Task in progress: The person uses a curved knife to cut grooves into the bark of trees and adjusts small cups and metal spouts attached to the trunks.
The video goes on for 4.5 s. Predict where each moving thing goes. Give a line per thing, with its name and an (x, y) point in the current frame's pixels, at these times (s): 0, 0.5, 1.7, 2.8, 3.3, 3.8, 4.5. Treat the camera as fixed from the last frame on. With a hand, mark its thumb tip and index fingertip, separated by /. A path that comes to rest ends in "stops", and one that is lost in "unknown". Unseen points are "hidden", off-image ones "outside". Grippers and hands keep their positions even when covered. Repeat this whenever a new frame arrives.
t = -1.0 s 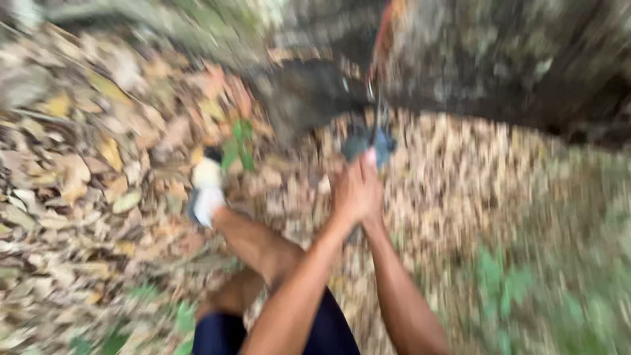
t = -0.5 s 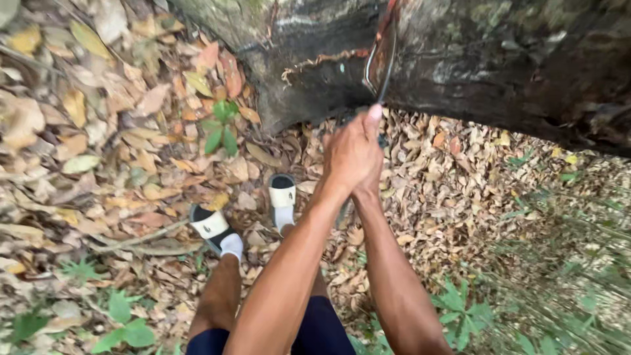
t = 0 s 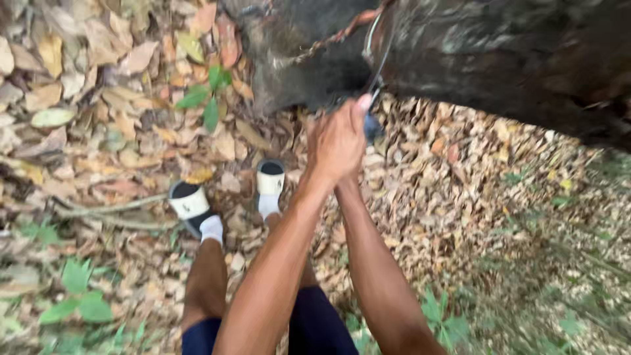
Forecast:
curved tapping knife: (373, 85) (359, 87) (398, 109) (405, 67) (399, 60) (408, 60) (394, 62)
left hand: (364, 96)/(363, 116) (350, 113)/(351, 127) (399, 135)/(404, 134) (411, 91)/(411, 85) (408, 91)/(421, 90) (412, 89)/(414, 82) (409, 98)/(420, 97)
right hand: (333, 133)/(336, 127) (323, 158)/(329, 145) (387, 145)/(390, 130) (406, 101)/(404, 93) (398, 91)/(401, 89) (408, 100)/(409, 99) (394, 104)/(399, 102)

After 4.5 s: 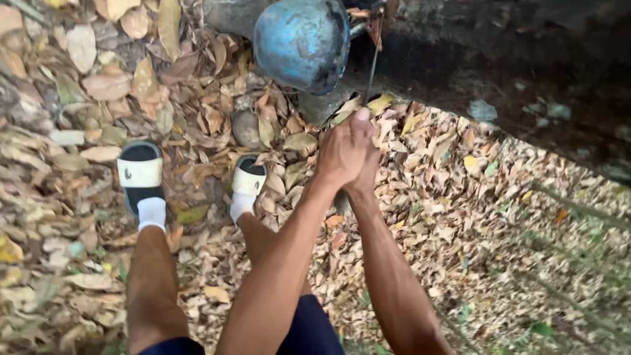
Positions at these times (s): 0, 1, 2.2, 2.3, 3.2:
curved tapping knife: (368, 96) (399, 125) (350, 112) (319, 86) (271, 150)
blue latex collection cup: (302, 43) (279, 67) (298, 67) stops
thin strand of dried latex: hidden (339, 48) (297, 93) (285, 104) (230, 146)
left hand: (365, 125)/(370, 141) (336, 52)/(342, 47) (271, 113)/(270, 115) (260, 122)/(262, 122) (219, 153)/(215, 144)
right hand: (337, 142)/(341, 148) (377, 135)/(375, 149) (331, 110)/(338, 94) (301, 92)/(312, 73) (256, 150)/(260, 143)

